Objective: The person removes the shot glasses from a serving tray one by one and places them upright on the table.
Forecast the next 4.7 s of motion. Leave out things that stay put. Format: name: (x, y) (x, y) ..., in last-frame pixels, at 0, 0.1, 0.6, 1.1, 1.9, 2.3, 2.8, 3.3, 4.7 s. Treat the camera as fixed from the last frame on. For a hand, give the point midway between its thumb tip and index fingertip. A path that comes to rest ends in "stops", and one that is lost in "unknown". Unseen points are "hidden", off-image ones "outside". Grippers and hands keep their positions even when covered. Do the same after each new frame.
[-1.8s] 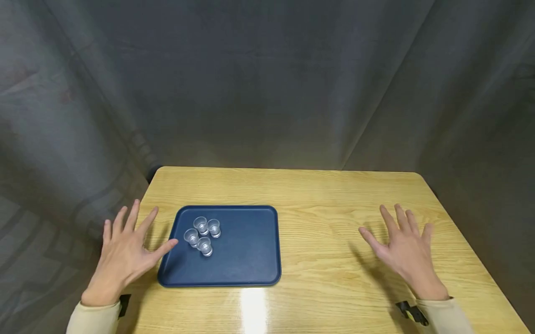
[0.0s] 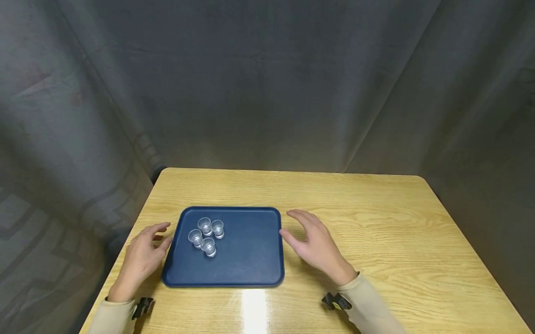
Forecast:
clear shot glass: (208, 247) (208, 247) (208, 247) (208, 247) (208, 246) (207, 246) (208, 246) (212, 243) (257, 218)
right hand: (287, 224) (281, 226) (248, 240) (218, 249) (207, 248) (206, 247) (208, 248) (213, 244) (259, 218)

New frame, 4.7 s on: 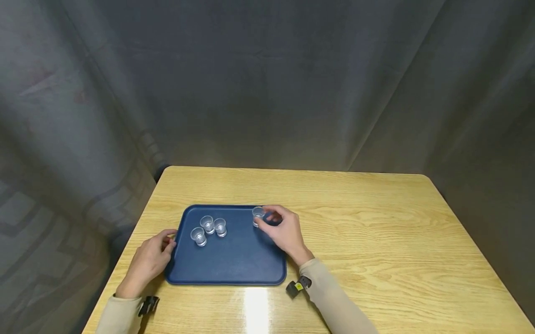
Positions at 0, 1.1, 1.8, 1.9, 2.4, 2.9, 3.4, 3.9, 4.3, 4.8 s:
clear shot glass: (258, 216) (302, 201) (327, 198) (330, 198) stops
right hand: (261, 217) (306, 199) (335, 195) (337, 195) (340, 196) (340, 198) (343, 195) (323, 194) (302, 201) (276, 211)

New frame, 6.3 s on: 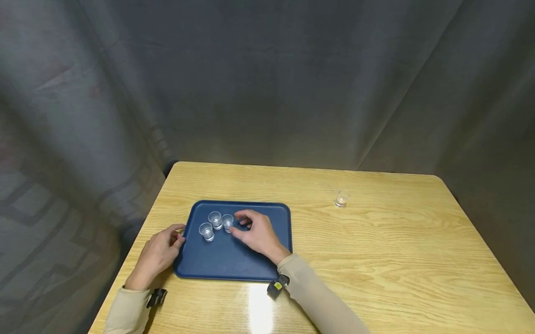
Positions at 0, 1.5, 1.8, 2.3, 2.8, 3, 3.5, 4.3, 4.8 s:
clear shot glass: (228, 223) (228, 222) (228, 221) (231, 219) (238, 214) (242, 213) (254, 209) (276, 205) (298, 203)
right hand: (233, 224) (229, 223) (230, 222) (232, 220) (240, 215) (244, 213) (257, 209) (279, 204) (302, 201)

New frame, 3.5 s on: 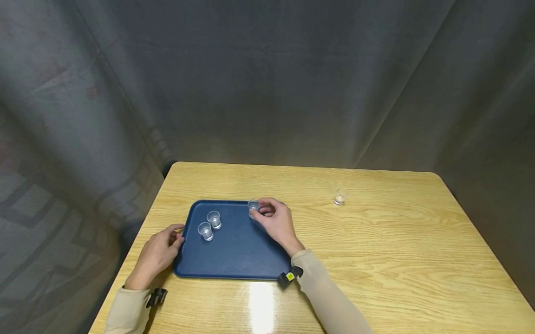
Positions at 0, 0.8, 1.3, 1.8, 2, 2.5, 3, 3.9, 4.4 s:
clear shot glass: (253, 209) (275, 204) (297, 202) (316, 203) (322, 203) (336, 205) (342, 208) stops
right hand: (256, 208) (278, 203) (300, 200) (322, 201) (328, 201) (344, 203) (351, 206) (350, 205) (361, 201)

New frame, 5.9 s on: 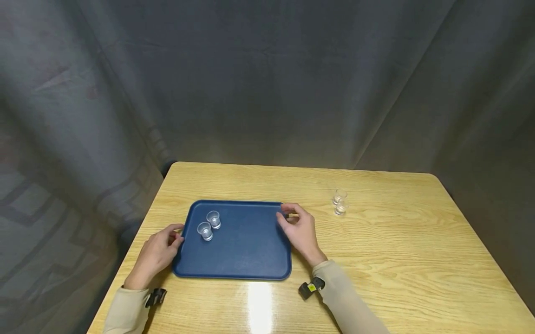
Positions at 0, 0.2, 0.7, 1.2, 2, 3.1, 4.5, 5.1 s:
clear shot glass: (213, 219) (213, 219) (213, 219) (213, 219) (213, 219) (213, 219) (219, 216) (231, 214)
right hand: (282, 212) (274, 213) (253, 216) (241, 219) (221, 218) (213, 219) (220, 216) (231, 212)

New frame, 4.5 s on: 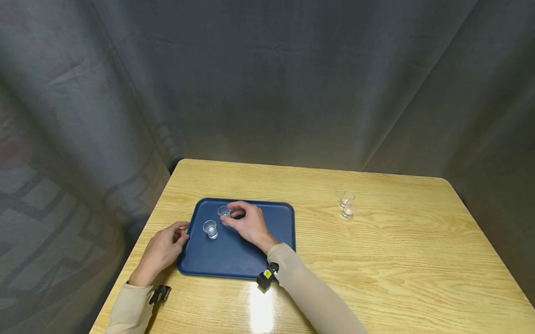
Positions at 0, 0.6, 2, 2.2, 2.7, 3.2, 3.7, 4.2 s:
clear shot glass: (224, 215) (236, 214) (269, 212) (273, 213) (292, 212) (310, 215) (324, 217) (335, 216)
right hand: (225, 215) (237, 211) (271, 210) (276, 210) (298, 209) (315, 210) (330, 214) (344, 213)

